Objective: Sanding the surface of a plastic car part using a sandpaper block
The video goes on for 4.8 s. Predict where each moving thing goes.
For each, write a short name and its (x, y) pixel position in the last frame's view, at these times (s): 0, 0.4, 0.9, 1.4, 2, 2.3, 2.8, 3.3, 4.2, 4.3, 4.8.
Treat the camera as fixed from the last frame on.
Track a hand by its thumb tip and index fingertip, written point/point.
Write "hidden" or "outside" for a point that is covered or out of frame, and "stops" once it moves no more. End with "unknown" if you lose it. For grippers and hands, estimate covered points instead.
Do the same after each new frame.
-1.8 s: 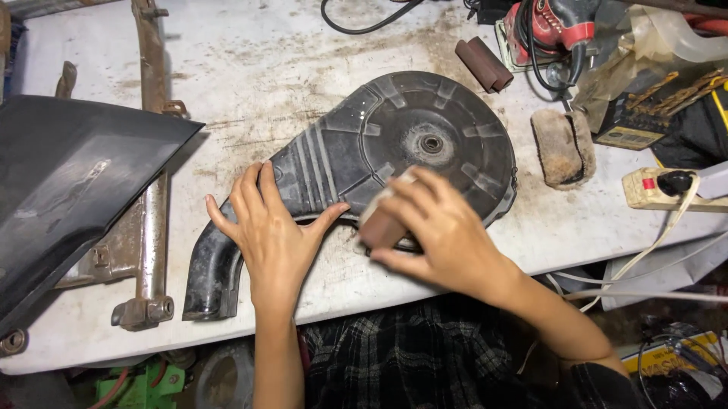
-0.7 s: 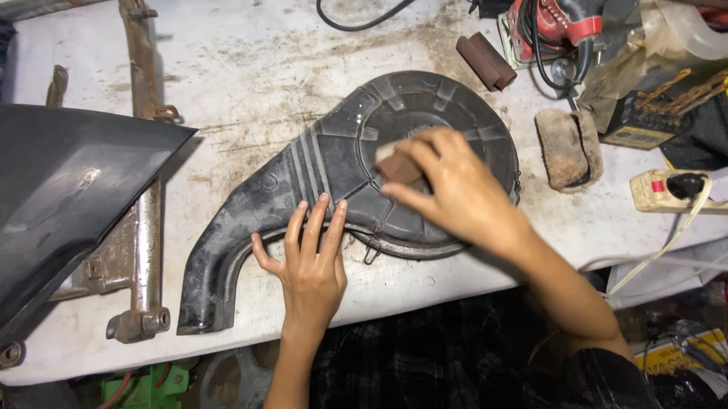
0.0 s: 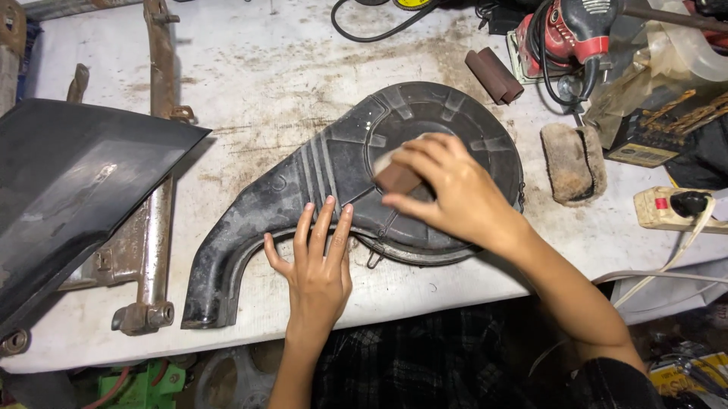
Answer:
brown sandpaper-wrapped sanding block: (402, 173) (396, 182) (393, 178) (381, 223) (399, 194) (384, 249) (395, 219) (404, 191) (390, 185) (384, 196) (373, 226)
left hand: (343, 242)/(350, 209) (344, 241)/(350, 207) (339, 244)/(350, 209) (339, 243)/(350, 209) (334, 246)/(350, 211) (339, 243)/(350, 209) (334, 246)/(350, 210) (332, 249)/(349, 211) (329, 257)/(347, 215) (327, 257)/(347, 213) (331, 250)/(348, 211)
right hand: (384, 214)/(385, 163) (383, 221)/(382, 173) (379, 221)/(382, 167) (378, 260)/(374, 205) (391, 238)/(394, 185) (379, 293)/(378, 236) (386, 262)/(390, 203) (391, 234)/(398, 182) (376, 228)/(383, 174) (371, 238)/(378, 182) (370, 264)/(371, 209)

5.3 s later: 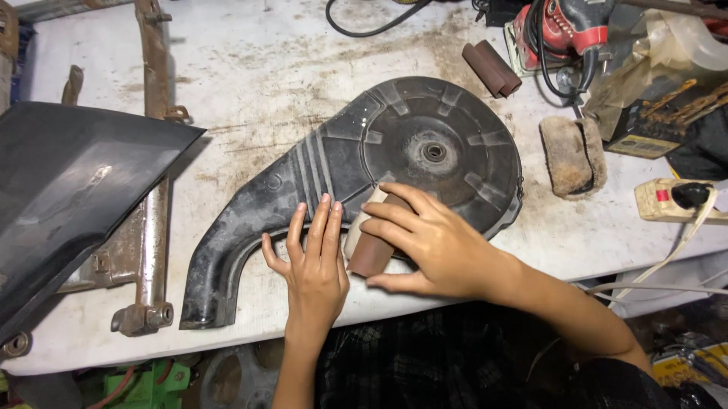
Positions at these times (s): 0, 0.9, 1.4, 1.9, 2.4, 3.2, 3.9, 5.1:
brown sandpaper-wrapped sanding block: (374, 236) (363, 229) (376, 198) (387, 194) (404, 169) (382, 235) (407, 180) (400, 200)
left hand: (335, 241)/(337, 205) (317, 236)/(307, 209) (317, 235)/(313, 207) (329, 239)/(326, 208) (329, 240)/(333, 207) (334, 243)/(339, 207) (329, 244)/(339, 208) (327, 246)/(339, 212)
right hand: (370, 279)/(365, 218) (362, 261)/(357, 207) (371, 241)/(371, 183) (379, 238)/(379, 181) (391, 213)/(395, 161) (381, 271)/(376, 214) (395, 221)/(402, 164) (394, 243)/(393, 187)

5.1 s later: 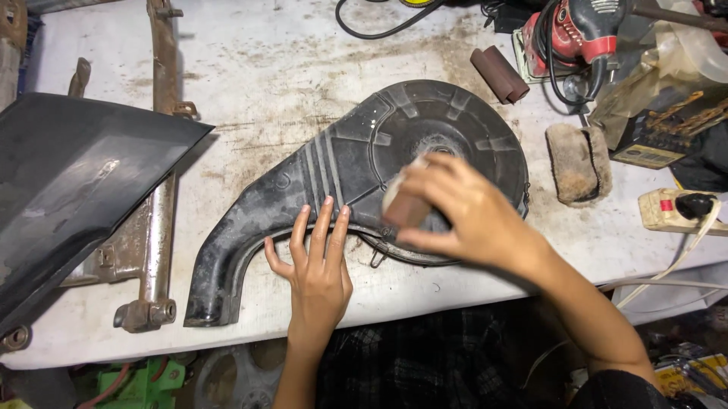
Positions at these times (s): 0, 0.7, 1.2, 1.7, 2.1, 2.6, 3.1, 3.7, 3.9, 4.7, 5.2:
brown sandpaper-wrapped sanding block: (407, 200) (444, 200) (462, 212) (478, 179) (474, 180) (465, 197) (446, 229) (489, 184) (461, 218) (459, 227) (466, 211)
left hand: (333, 245)/(345, 211) (394, 230)/(406, 195) (409, 221)/(403, 189) (415, 224)/(377, 186) (411, 225)/(375, 191) stops
right hand: (400, 243)/(400, 187) (432, 231)/(442, 183) (448, 240)/(458, 194) (457, 209)/(472, 168) (454, 211)/(470, 171) (444, 229)/(460, 184) (424, 261)/(441, 212) (462, 214)/(485, 173) (436, 247)/(457, 199) (436, 259)/(456, 209) (447, 244)/(463, 197)

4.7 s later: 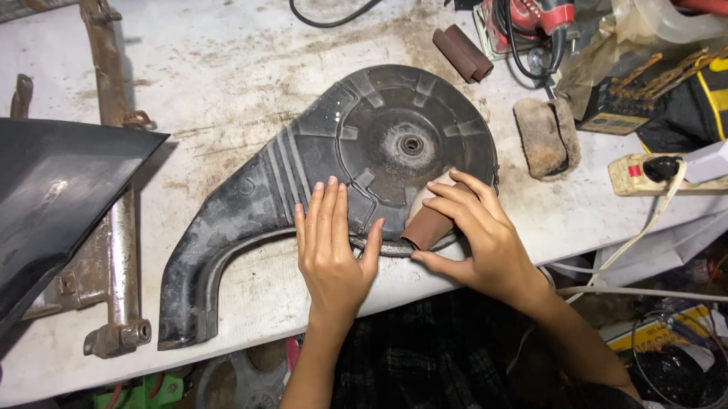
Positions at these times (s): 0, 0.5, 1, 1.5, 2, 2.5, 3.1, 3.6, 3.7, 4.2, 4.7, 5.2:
brown sandpaper-wrapped sanding block: (432, 216) (439, 198) (457, 177) (468, 167) (459, 177) (431, 207) (456, 174) (458, 173) (432, 204) (431, 213) (435, 193) (444, 180)
left hand: (384, 219)/(345, 189) (384, 219)/(345, 188) (384, 220)/(345, 189) (384, 220)/(345, 191) (385, 218)/(347, 188) (384, 218)/(346, 188) (384, 220)/(345, 189) (385, 219)/(346, 189) (385, 219)/(346, 189) (385, 219)/(346, 189) (377, 216)/(345, 188) (364, 217)/(345, 188)
right hand: (413, 251)/(428, 198) (423, 234)/(435, 185) (437, 213)/(452, 169) (443, 198)/(462, 156) (435, 211)/(453, 166) (418, 236)/(431, 189) (433, 208)/(450, 165) (436, 204)/(451, 161) (419, 236)/(431, 187) (415, 246)/(424, 195) (418, 228)/(429, 179) (426, 214)/(437, 167)

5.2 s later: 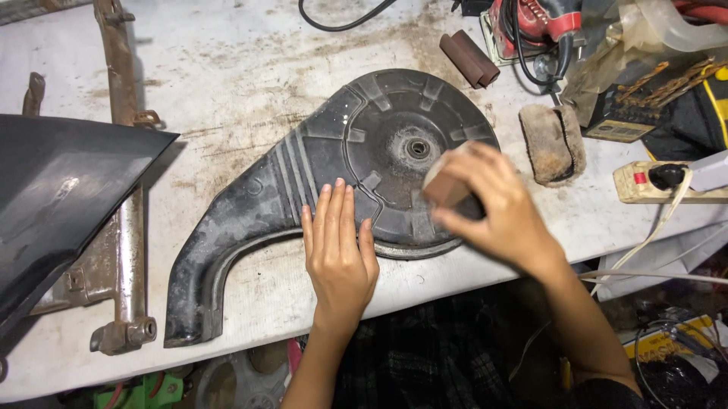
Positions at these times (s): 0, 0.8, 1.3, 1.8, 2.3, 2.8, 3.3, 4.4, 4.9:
brown sandpaper-wrapped sanding block: (449, 182) (414, 194) (491, 167) (443, 206) (434, 220) (426, 218) (467, 196) (461, 210) (456, 221)
left hand: (370, 218)/(351, 188) (369, 218)/(350, 189) (370, 216)/(349, 188) (405, 235)/(396, 215) (401, 260)/(415, 245) (405, 256)/(410, 244) (406, 244)/(396, 230) (388, 223)/(365, 196) (393, 225)/(369, 202)
right hand: (431, 215)/(442, 169) (403, 229)/(409, 178) (469, 193)/(491, 150) (424, 242)/(447, 192) (415, 266)/(432, 209) (407, 274)/(432, 194) (440, 239)/(469, 176) (429, 251)/(449, 194) (428, 258)/(448, 211)

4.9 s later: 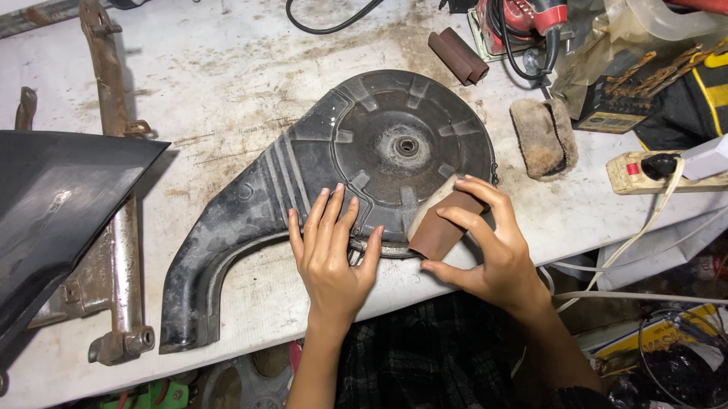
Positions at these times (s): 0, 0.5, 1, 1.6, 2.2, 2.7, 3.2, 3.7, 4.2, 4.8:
brown sandpaper-wrapped sanding block: (445, 219) (445, 215) (478, 177) (438, 218) (478, 172) (456, 197) (430, 226) (442, 210) (466, 177) (441, 211)
right hand: (419, 258)/(437, 210) (424, 251)/(437, 203) (454, 215)/(469, 167) (425, 249)/(437, 197) (453, 200)/(472, 161) (435, 229)/(453, 182) (412, 261)/(424, 206) (422, 249)/(434, 194) (441, 212)/(459, 167) (422, 244)/(438, 191)

